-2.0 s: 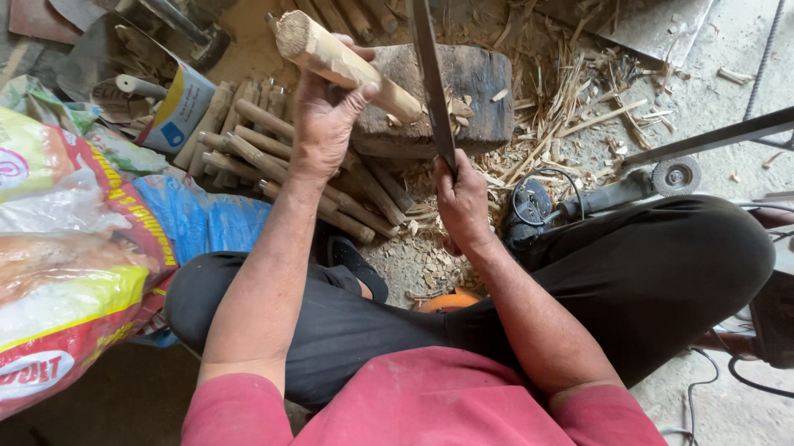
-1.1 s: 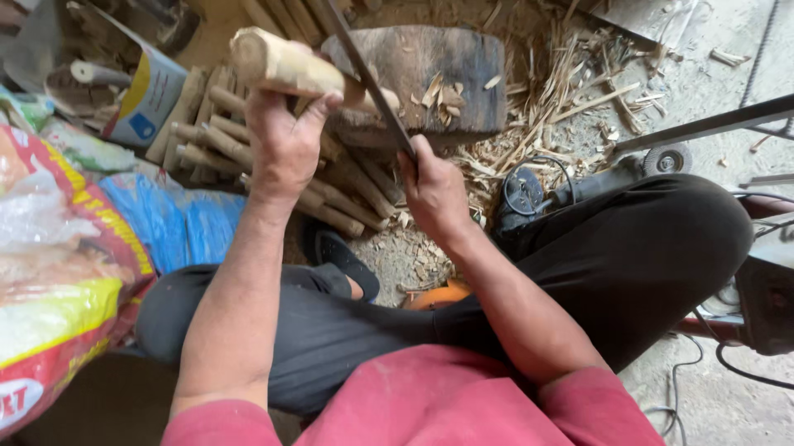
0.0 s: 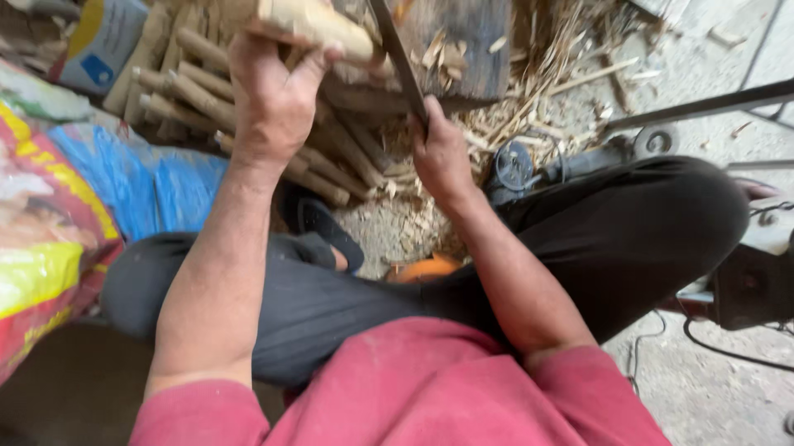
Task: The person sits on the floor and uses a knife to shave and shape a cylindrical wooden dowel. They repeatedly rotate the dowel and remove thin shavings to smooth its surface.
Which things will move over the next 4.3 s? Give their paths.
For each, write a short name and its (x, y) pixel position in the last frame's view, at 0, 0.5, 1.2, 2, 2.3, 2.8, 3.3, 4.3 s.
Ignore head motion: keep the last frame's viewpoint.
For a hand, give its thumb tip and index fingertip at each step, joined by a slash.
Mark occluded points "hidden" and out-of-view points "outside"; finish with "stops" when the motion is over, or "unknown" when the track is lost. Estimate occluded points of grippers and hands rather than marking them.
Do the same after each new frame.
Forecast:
large knife with red handle: (409, 84) (413, 87) (410, 84) (410, 95) (426, 81) (394, 118) (422, 102) (420, 128)
wooden dowel with metal ferrule: (313, 25) (299, 48) (315, 35) (308, 41) (311, 29) (317, 61) (318, 51) (368, 53)
left hand: (341, 56)/(327, 44) (341, 47)/(322, 23) (345, 73)/(335, 41) (336, 49)/(316, 29) (343, 58)/(320, 33) (347, 59)/(312, 28) (349, 66)/(330, 34) (390, 91)/(380, 55)
right hand: (412, 119)/(413, 120) (421, 114)/(422, 116) (416, 118)/(414, 123) (416, 113)/(422, 116) (426, 118)/(429, 122) (403, 133)/(411, 136) (425, 135)/(432, 133) (419, 148)/(419, 147)

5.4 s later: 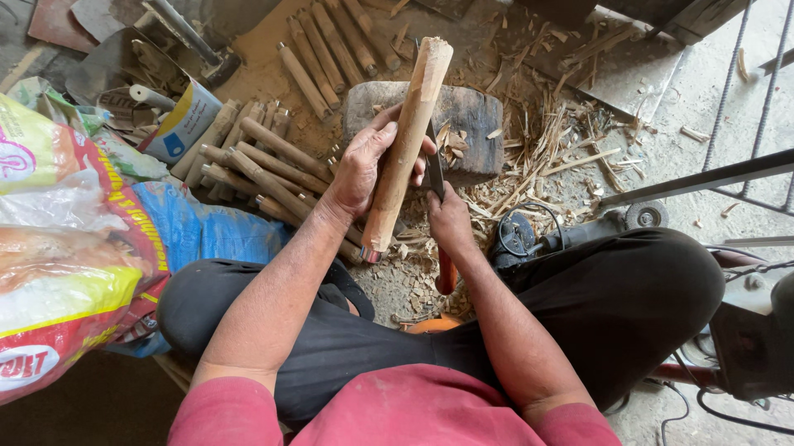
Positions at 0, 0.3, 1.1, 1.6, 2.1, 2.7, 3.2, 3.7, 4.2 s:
large knife with red handle: (437, 176) (437, 169) (433, 166) (428, 161) (431, 165) (421, 137) (410, 137) (406, 139) (434, 141)
wooden dowel with metal ferrule: (406, 149) (397, 149) (389, 148) (369, 161) (348, 108) (397, 123) (407, 128) stops
left hand: (391, 123)/(417, 103) (391, 121)/(412, 106) (374, 116)/(400, 114) (367, 122)/(385, 132) (320, 109)/(310, 81) (397, 142)/(388, 104) (406, 149)/(397, 114) (401, 145)/(395, 111) (411, 150)/(398, 114)
right hand: (432, 192)/(431, 191) (435, 192)/(430, 195) (432, 184)/(429, 188) (426, 182)/(421, 186) (428, 190)/(424, 192) (430, 186)/(430, 177) (421, 181)/(425, 172) (424, 181)/(427, 178) (436, 184)/(437, 178)

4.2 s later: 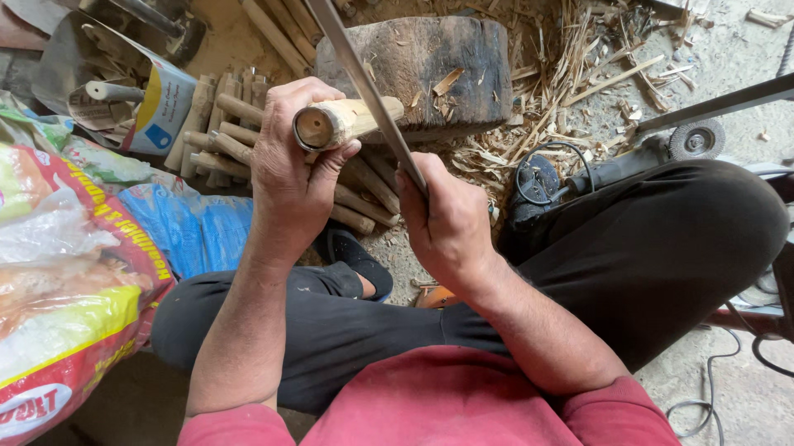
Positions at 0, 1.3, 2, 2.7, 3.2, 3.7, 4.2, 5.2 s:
large knife with red handle: (388, 126) (413, 126) (397, 160) (417, 130) (509, 138) (417, 136) (395, 110) (399, 115)
wooden dowel with metal ferrule: (350, 119) (339, 124) (298, 138) (281, 120) (284, 129) (294, 139) (303, 175) (260, 16)
left hand: (363, 142)/(331, 106) (339, 151)/(305, 124) (326, 125)/(311, 103) (269, 134)/(286, 103) (263, 132)/(290, 106) (276, 141)/(294, 124) (318, 173)/(297, 170) (290, 34)/(255, 21)
right hand: (401, 178)/(400, 171) (425, 166)/(426, 167) (398, 173)/(407, 150) (416, 174)/(415, 174) (486, 150)/(490, 144) (424, 167)/(424, 172) (402, 146)/(404, 147) (401, 161)/(403, 154)

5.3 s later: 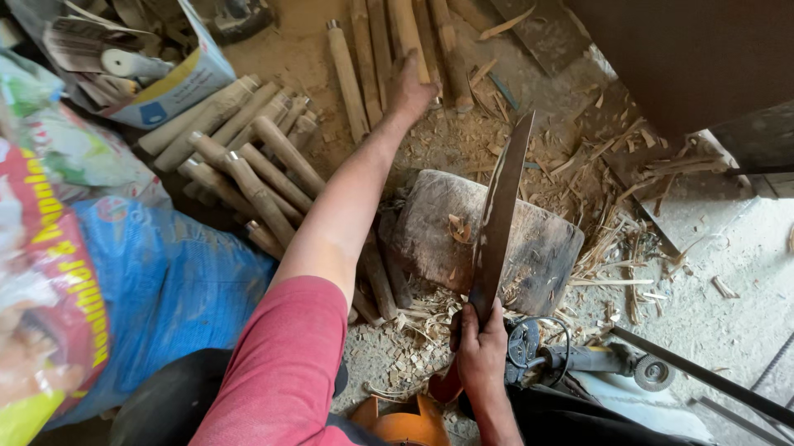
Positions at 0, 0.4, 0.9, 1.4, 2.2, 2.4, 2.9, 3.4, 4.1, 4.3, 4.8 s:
large knife with red handle: (489, 258) (508, 235) (514, 221) (559, 266) (465, 308) (521, 327) (505, 307) (500, 315) (547, 364) (591, 398) (625, 434)
wooden dowel with metal ferrule: (409, 35) (413, 62) hidden hidden hidden hidden hidden hidden hidden hidden hidden
wooden dowel with metal ferrule: (375, 269) (375, 269) (402, 232) (424, 200) outside outside outside outside outside outside outside
left hand: (428, 91)/(414, 52) (425, 84)/(409, 55) (394, 179)/(367, 163) (426, 167)/(419, 151) (486, 362)/(507, 290) (505, 384)/(539, 312) (511, 381)/(537, 315) (491, 365)/(527, 284) (501, 321)/(507, 258) (495, 308)/(500, 259) (508, 343)/(516, 324)
right hand: (465, 307)/(468, 300) (478, 286)/(482, 282) (491, 266)/(496, 256) (538, 299)/(541, 291) (466, 327)/(466, 319) (499, 336)/(508, 320) (469, 350)/(476, 329) (468, 362)/(473, 340) (497, 418)/(503, 415) outside outside

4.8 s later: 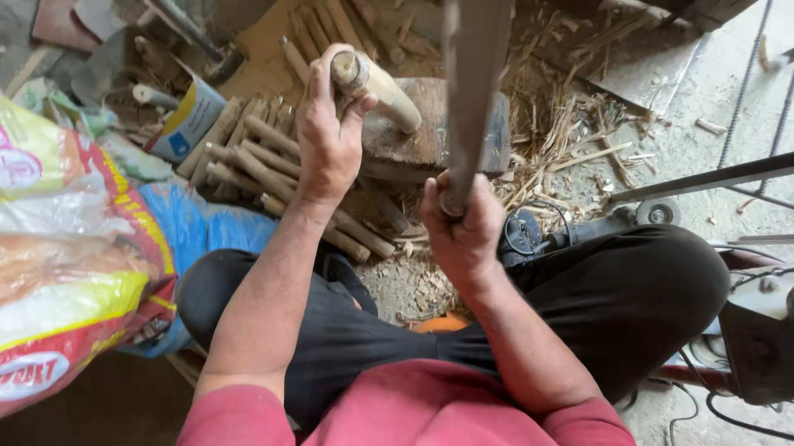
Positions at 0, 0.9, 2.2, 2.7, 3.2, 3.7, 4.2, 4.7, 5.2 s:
large knife with red handle: (468, 111) (441, 137) (465, 132) (460, 134) (431, 141) (415, 131) (413, 133) (473, 122) (452, 127)
wooden dowel with metal ferrule: (378, 92) (377, 116) (372, 65) (378, 69) (366, 81) (357, 79) (362, 80) (368, 91) (371, 88)
left hand: (371, 94)/(346, 53) (371, 104)/(350, 68) (377, 73)/(375, 46) (379, 71)/(358, 23) (365, 76)/(322, 24) (362, 90)/(323, 38) (373, 89)/(331, 44) (368, 97)/(304, 45) (372, 91)/(318, 34)
right hand: (426, 187)/(433, 188) (434, 199)/(440, 201) (449, 213)/(456, 205) (440, 205)/(450, 197) (426, 200)/(437, 205) (413, 196)/(420, 193) (407, 198)/(416, 189) (428, 191)/(446, 188) (432, 183)/(443, 179)

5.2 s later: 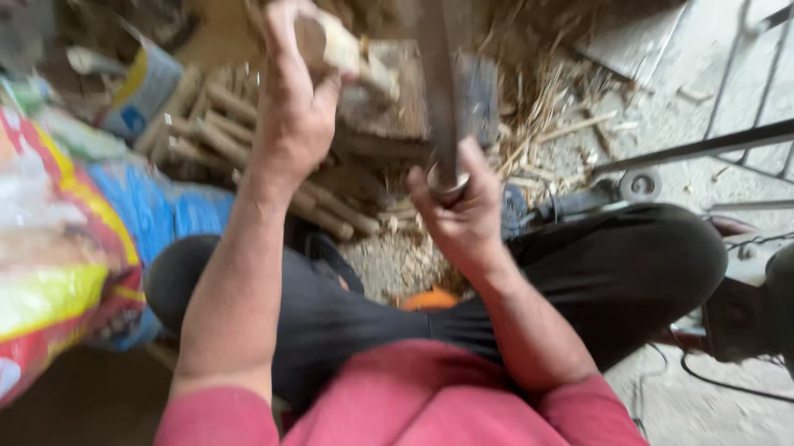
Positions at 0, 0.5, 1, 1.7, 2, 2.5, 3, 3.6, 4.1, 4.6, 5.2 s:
large knife with red handle: (442, 105) (433, 112) (397, 114) (391, 109) (397, 108) (362, 89) (407, 105) (388, 107) (394, 88) (413, 109) (426, 89)
wooden dowel with metal ferrule: (349, 59) (349, 75) (341, 60) (342, 57) (356, 58) (358, 31) (351, 48) (346, 62) (341, 45) (348, 72) (362, 49)
left hand: (349, 62)/outside (349, 71)/(298, 4) (351, 67)/(298, 3) (359, 60)/(318, 7) (354, 57)/outside (343, 45)/outside (347, 55)/outside (350, 65)/(309, 4) (344, 75)/(284, 1) (345, 75)/(279, 9) (353, 76)/(313, 11)
right hand: (421, 168)/(433, 164) (417, 165)/(430, 163) (401, 177)/(403, 165) (396, 173)/(399, 159) (412, 156)/(415, 145) (405, 159)/(412, 151) (411, 165)/(413, 156) (400, 169)/(408, 170) (401, 164)/(411, 164) (411, 158)/(420, 153) (415, 147)/(421, 147)

